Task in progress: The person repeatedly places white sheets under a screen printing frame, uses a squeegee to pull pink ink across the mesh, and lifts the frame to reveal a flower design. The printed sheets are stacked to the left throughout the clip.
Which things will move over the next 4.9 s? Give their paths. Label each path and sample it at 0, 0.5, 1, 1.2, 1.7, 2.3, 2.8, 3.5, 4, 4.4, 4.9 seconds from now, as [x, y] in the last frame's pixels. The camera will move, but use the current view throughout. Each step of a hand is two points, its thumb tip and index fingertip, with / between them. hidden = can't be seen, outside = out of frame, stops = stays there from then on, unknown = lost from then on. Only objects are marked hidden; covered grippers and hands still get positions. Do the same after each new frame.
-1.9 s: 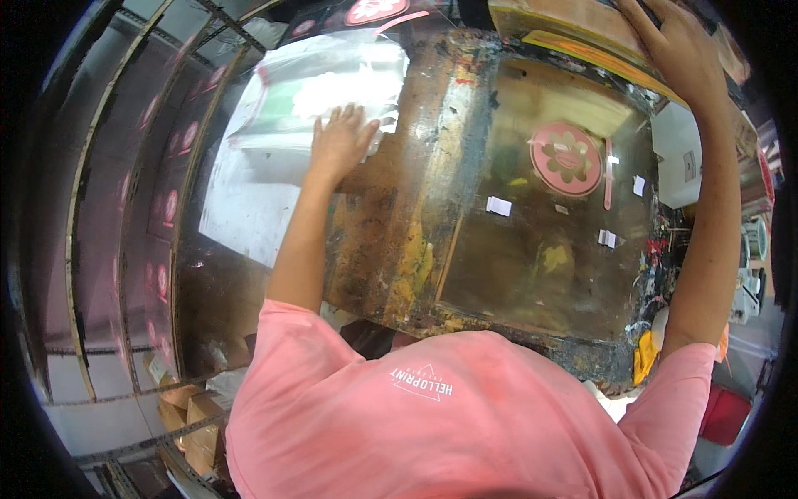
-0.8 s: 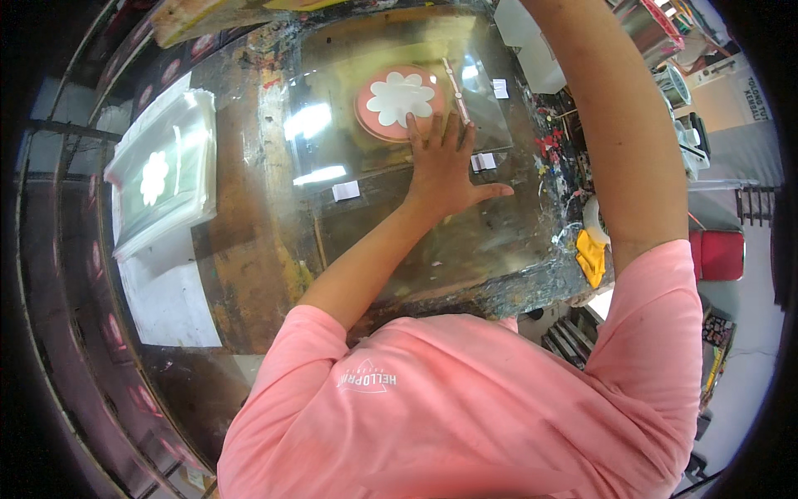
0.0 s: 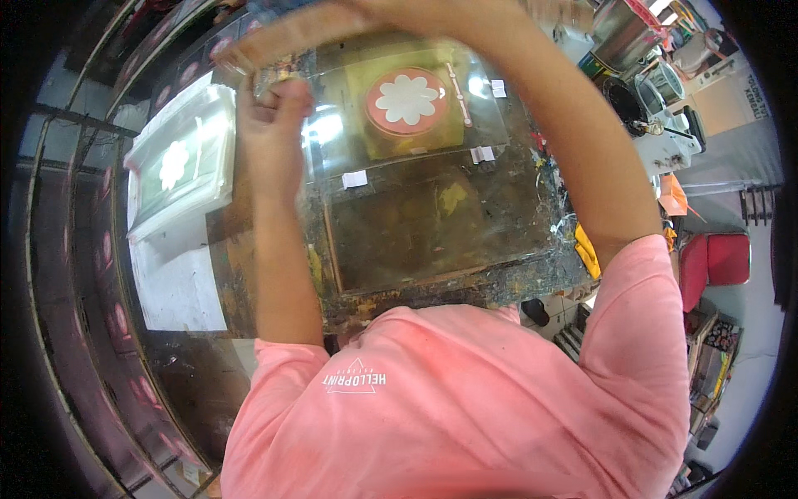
wooden screen printing frame: [362, 19] [403, 92] [401, 94] [398, 87] [381, 42] outside outside outside outside outside [282, 7]
black squeegee: hidden [432, 165] [399, 49] [407, 84] [401, 18] outside outside hidden hidden hidden hidden
clear sheet with flower print: [395, 102] [395, 102] [395, 102] [395, 102] [395, 102] [357, 72] [217, 106] [187, 82] hidden hidden hidden
clear sheet with flower print: [175, 165] [175, 165] [175, 165] [175, 165] [175, 165] [175, 165] [174, 167] [172, 170] [345, 103] [395, 100] [395, 102]
left hand: [306, 83]/[276, 70] [380, 206]/[330, 178] [383, 211]/[325, 169] [383, 204]/[321, 164] [349, 130]/[268, 105] [288, 101]/[263, 84] [169, 142]/[147, 136] [186, 153]/[189, 157] [461, 180]/[424, 115] [504, 188]/[468, 120] [504, 186]/[470, 126]
right hand: outside [410, 186]/[424, 164] [375, 58]/[387, 44] [389, 96]/[402, 84] [360, 26]/[387, 1] outside outside outside outside unknown

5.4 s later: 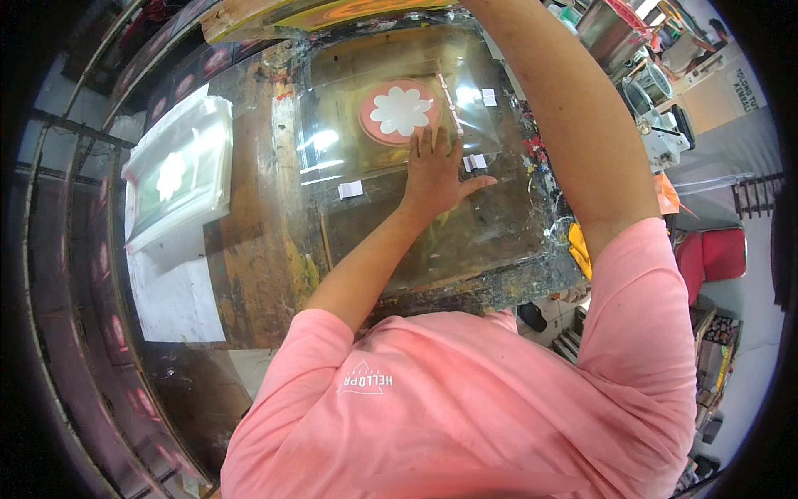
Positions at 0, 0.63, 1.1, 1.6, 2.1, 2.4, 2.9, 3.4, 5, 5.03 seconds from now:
wooden screen printing frame: [349, 11] [319, 13] [332, 13] [365, 6] [396, 86] [396, 101] [398, 108] [400, 104] outside outside
black squeegee: hidden hidden hidden hidden [419, 121] [396, 53] [401, 83] [422, 156] outside outside
clear sheet with flower print: [389, 112] [387, 113] [388, 113] [388, 112] hidden hidden hidden hidden [205, 134] [205, 133]
left hand: [490, 183]/[456, 135] [489, 182]/[455, 133] [490, 181]/[455, 134] [485, 169]/[451, 125] [357, 178]/[321, 160] [372, 219]/[324, 200] [371, 223]/[326, 200] [366, 209]/[319, 188] [186, 182]/[165, 173] [200, 190]/[182, 179]
right hand: outside outside outside outside [411, 125]/[396, 104] [385, 62]/[377, 53] [380, 97]/[385, 80] [403, 176]/[410, 154] outside outside

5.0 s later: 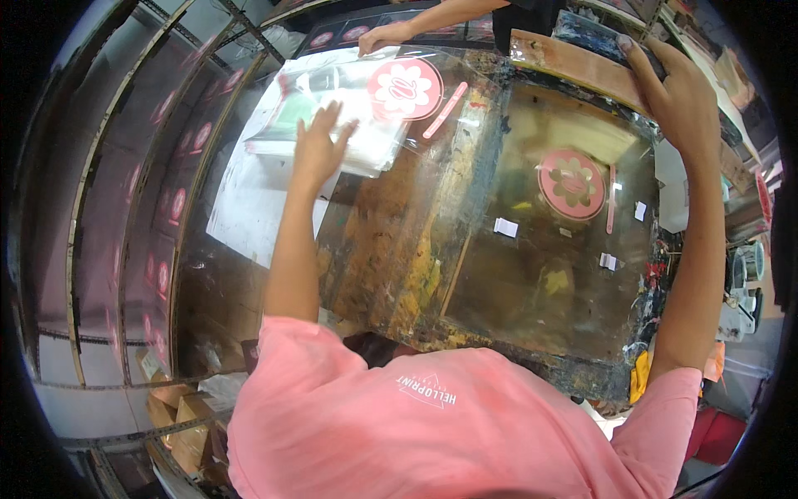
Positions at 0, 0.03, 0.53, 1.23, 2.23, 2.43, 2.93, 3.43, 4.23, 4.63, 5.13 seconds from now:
wooden screen printing frame: [598, 69] [597, 67] [612, 72] [594, 80] [614, 153] [584, 169] [571, 171] [573, 165] [609, 87] [612, 73] [601, 69]
black squeegee: [623, 42] [625, 42] hidden hidden [631, 145] [590, 213] [577, 185] [580, 196] hidden hidden [631, 35]
clear sheet with flower print: hidden hidden [343, 110] [568, 169] [578, 188] hidden hidden hidden [563, 176] [488, 108] [375, 78]
left hand: [349, 120]/[329, 99] [359, 135]/[342, 114] [378, 112]/[371, 114] [605, 287]/[606, 217] [536, 154]/[513, 124] [522, 237]/[492, 196] [509, 260]/[478, 207] [516, 254]/[481, 190] [533, 227]/[504, 176] [411, 102]/[390, 71] [325, 94]/[306, 71]
right hand: [626, 37]/[638, 35] [628, 41]/[641, 40] [629, 28]/[656, 55] [613, 17]/[645, 48] [597, 121]/[620, 109] [569, 212]/[579, 198] [559, 191]/[566, 174] [568, 200]/[577, 189] [629, 23]/[653, 58] [625, 13]/[657, 51] [635, 45]/[647, 45]

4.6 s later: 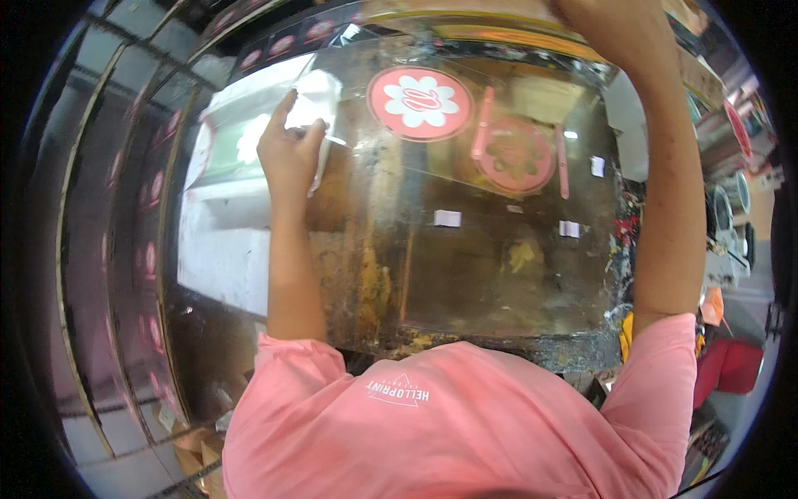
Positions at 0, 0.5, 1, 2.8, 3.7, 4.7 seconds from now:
wooden screen printing frame: [517, 30] [511, 27] [508, 25] [428, 30] [510, 137] [516, 146]
black squeegee: hidden outside outside hidden [528, 141] [526, 217]
clear sheet with flower print: [401, 102] [291, 99] [295, 96] hidden hidden hidden
clear sheet with flower print: [252, 140] [253, 143] [255, 147] [502, 150] hidden hidden
left hand: [319, 121]/[293, 94] [247, 128]/[224, 111] [287, 157]/[282, 153] [578, 263]/[560, 191] [460, 243]/[419, 205] [458, 246]/[416, 208]
right hand: outside outside outside outside [520, 148]/[509, 128] [500, 222]/[514, 203]

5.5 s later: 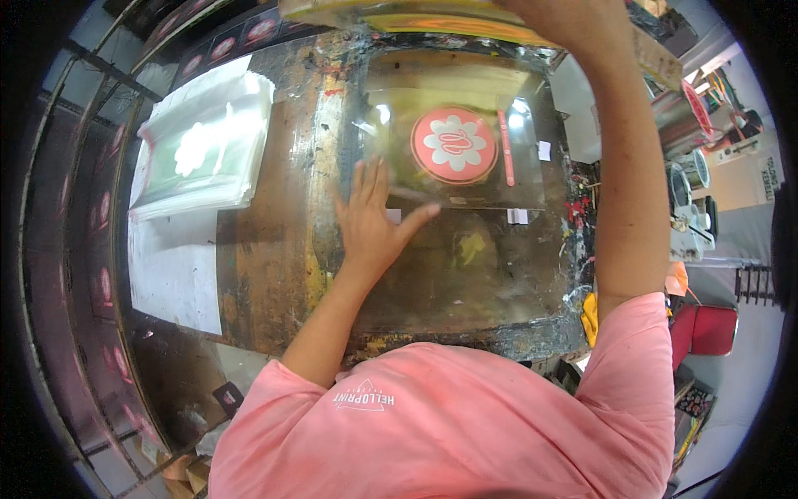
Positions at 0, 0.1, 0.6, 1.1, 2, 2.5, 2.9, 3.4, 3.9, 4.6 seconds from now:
wooden screen printing frame: [468, 20] [469, 13] [450, 3] [449, 11] [468, 35] [450, 38] [436, 41] [417, 46] [464, 45] [470, 48]
black squeegee: [479, 90] [479, 63] outside outside hidden hidden hidden hidden hidden hidden
clear sheet with flower print: [441, 143] [440, 121] [241, 93] [252, 94] [252, 94] hidden hidden hidden hidden hidden
clear sheet with flower print: [194, 148] [194, 148] [195, 152] [195, 156] [368, 127] [441, 140] [444, 142] [447, 150] [441, 141] [442, 141]
left hand: [426, 204]/[379, 156] [400, 147]/[363, 110] [191, 119]/[169, 103] [228, 170]/[218, 158] [457, 206]/[429, 148] [527, 244]/[504, 174] [527, 244]/[505, 176] [430, 142]/[386, 102] [498, 248]/[478, 189] [502, 248]/[485, 189]

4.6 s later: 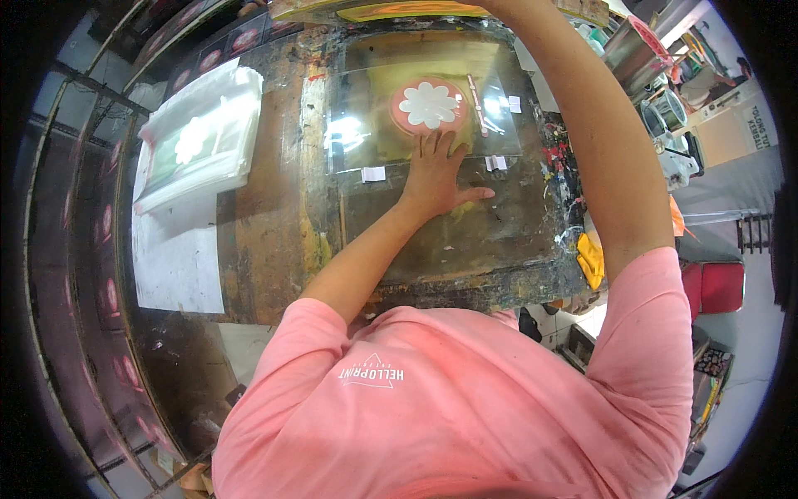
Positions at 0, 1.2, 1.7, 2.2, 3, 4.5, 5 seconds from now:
wooden screen printing frame: [418, 10] [427, 99] [421, 87] [419, 19] outside outside outside
black squeegee: hidden [439, 120] [443, 99] outside outside hidden outside
clear sheet with flower print: [416, 106] hidden hidden [408, 107] [253, 77] hidden hidden
clear sheet with flower print: [192, 140] [192, 140] [192, 140] [192, 140] hidden [266, 114] [278, 120]
left hand: [487, 198]/[463, 146] [392, 209]/[350, 176] [397, 198]/[341, 155] [406, 149]/[335, 107] [200, 111]/[183, 95] [211, 77]/[224, 80] [367, 130]/[366, 115]
right hand: outside [423, 134]/[424, 115] [421, 106]/[429, 96] outside outside outside outside

